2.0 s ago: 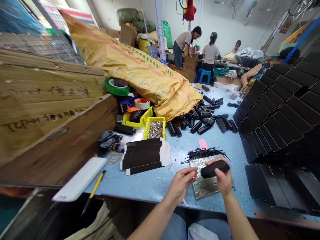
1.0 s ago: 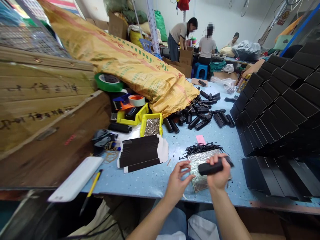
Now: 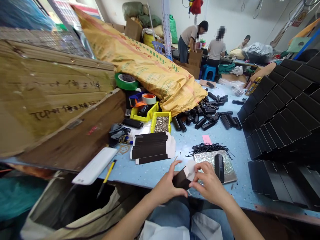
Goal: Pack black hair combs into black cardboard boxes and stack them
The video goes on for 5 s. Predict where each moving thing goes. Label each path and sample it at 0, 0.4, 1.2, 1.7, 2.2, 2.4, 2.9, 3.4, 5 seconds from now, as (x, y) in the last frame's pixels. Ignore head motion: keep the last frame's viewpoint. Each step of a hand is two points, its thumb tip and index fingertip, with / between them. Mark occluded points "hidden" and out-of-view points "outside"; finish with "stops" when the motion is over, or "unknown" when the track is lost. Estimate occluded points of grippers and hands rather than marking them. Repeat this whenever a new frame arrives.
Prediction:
black folding comb: (219, 168) (219, 168) (219, 168) (206, 165) (190, 162) (174, 169) hidden hidden hidden
black cardboard box: (182, 179) (190, 179) (188, 185) (184, 164) (182, 172) (174, 169) (185, 165) (186, 166) hidden
left hand: (187, 196)/(185, 165) (197, 186)/(188, 154) (196, 183)/(190, 156) (179, 160)/(181, 159) (187, 180)/(181, 158) (181, 173)/(175, 158) (190, 172)/(183, 153) (190, 174)/(184, 154) unknown
right hand: (190, 184)/(194, 185) (195, 175)/(188, 166) (203, 177)/(196, 166) (201, 171)/(211, 162) (191, 168)/(200, 155) (222, 141)/(221, 141) (223, 146)/(222, 148) (196, 162)/(195, 159) (211, 177)/(208, 165)

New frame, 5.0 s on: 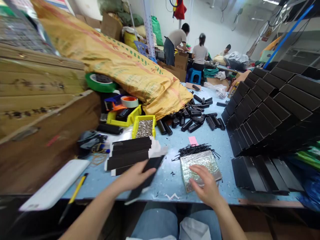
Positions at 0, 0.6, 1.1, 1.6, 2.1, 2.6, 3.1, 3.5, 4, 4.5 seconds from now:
black folding comb: hidden (191, 132) (198, 158) (203, 158) (200, 161) (204, 170) (202, 167) (202, 167) (202, 167) (186, 166)
black cardboard box: hidden (143, 172) (143, 172) (143, 172) (143, 172) (130, 175) (165, 190) (177, 185) (168, 194) (172, 170)
right hand: (196, 178)/(192, 167) (196, 133)/(192, 129) (198, 161)/(204, 157) (210, 151)/(209, 150) (207, 156)/(207, 155) (203, 161)/(208, 153) (175, 191)/(175, 191) (180, 176)/(175, 168) (199, 176)/(190, 168) (183, 177)/(193, 161)

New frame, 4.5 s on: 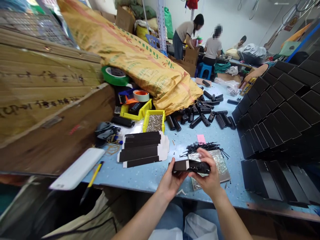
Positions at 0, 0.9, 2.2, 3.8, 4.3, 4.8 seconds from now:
black folding comb: (198, 167) (175, 160) hidden hidden hidden hidden
black folding comb: hidden hidden hidden (211, 134) (219, 163) (212, 163)
black cardboard box: (181, 167) (174, 164) (183, 173) hidden hidden hidden
left hand: (175, 159)/(180, 161) (179, 169)/(173, 156) (189, 177)/(183, 152) unknown
right hand: (192, 176)/(203, 161) (197, 139)/(196, 140) (188, 168)/(183, 160) (206, 139)/(208, 131) (227, 157)/(225, 156) (220, 158)/(218, 159)

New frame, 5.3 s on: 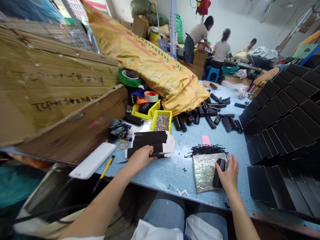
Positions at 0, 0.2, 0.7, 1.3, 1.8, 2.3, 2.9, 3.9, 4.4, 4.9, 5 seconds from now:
black folding comb: (219, 172) (221, 172) (221, 172) (221, 172) (209, 169) hidden hidden hidden hidden hidden hidden
black cardboard box: (145, 157) (173, 186) (181, 188) (182, 187) (187, 169) (184, 167) (188, 170) (252, 185) hidden hidden hidden
left hand: (158, 158)/(157, 156) (182, 174)/(183, 176) (189, 187)/(192, 176) (193, 177)/(187, 152) (183, 160)/(186, 162) (187, 173)/(183, 155) (190, 176)/(190, 161) (191, 173)/(186, 155) (160, 135)/(158, 129) (163, 123)/(164, 125) (164, 123)/(166, 123)
right hand: (218, 162)/(225, 155) (197, 172)/(195, 163) (199, 170)/(195, 166) (205, 178)/(199, 165) (204, 177)/(215, 164) (200, 138)/(201, 141) (195, 161)/(193, 153) (244, 199)/(255, 177) (294, 173)/(297, 165) (212, 125)/(214, 125) (213, 131)/(215, 129)

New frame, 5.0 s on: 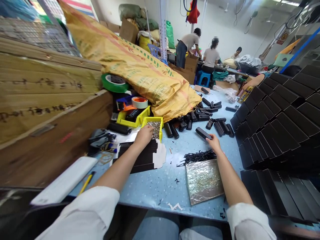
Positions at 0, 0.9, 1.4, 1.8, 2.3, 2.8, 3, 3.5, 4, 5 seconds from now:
black folding comb: (203, 134) (206, 176) (212, 182) (211, 185) (211, 185) (211, 185) (210, 185) (206, 194) (172, 173) hidden
black cardboard box: (141, 168) (141, 168) (136, 170) (160, 204) (166, 213) (172, 206) (169, 201) (180, 182) (177, 188) (182, 186)
left hand: (154, 132)/(156, 132) (191, 184)/(183, 183) (138, 171)/(139, 158) (169, 188)/(172, 181) (178, 210)/(183, 191) (187, 200)/(181, 164) (172, 180)/(171, 166) (179, 180)/(176, 176) (187, 195)/(181, 179) (184, 194)/(184, 175)
right hand: (205, 138)/(208, 136) (219, 165)/(216, 166) (212, 170)/(216, 165) (184, 184)/(183, 171) (190, 182)/(185, 176) (192, 190)/(184, 179) (216, 190)/(203, 185) (192, 204)/(209, 185) (227, 161)/(226, 163) (191, 177)/(189, 166)

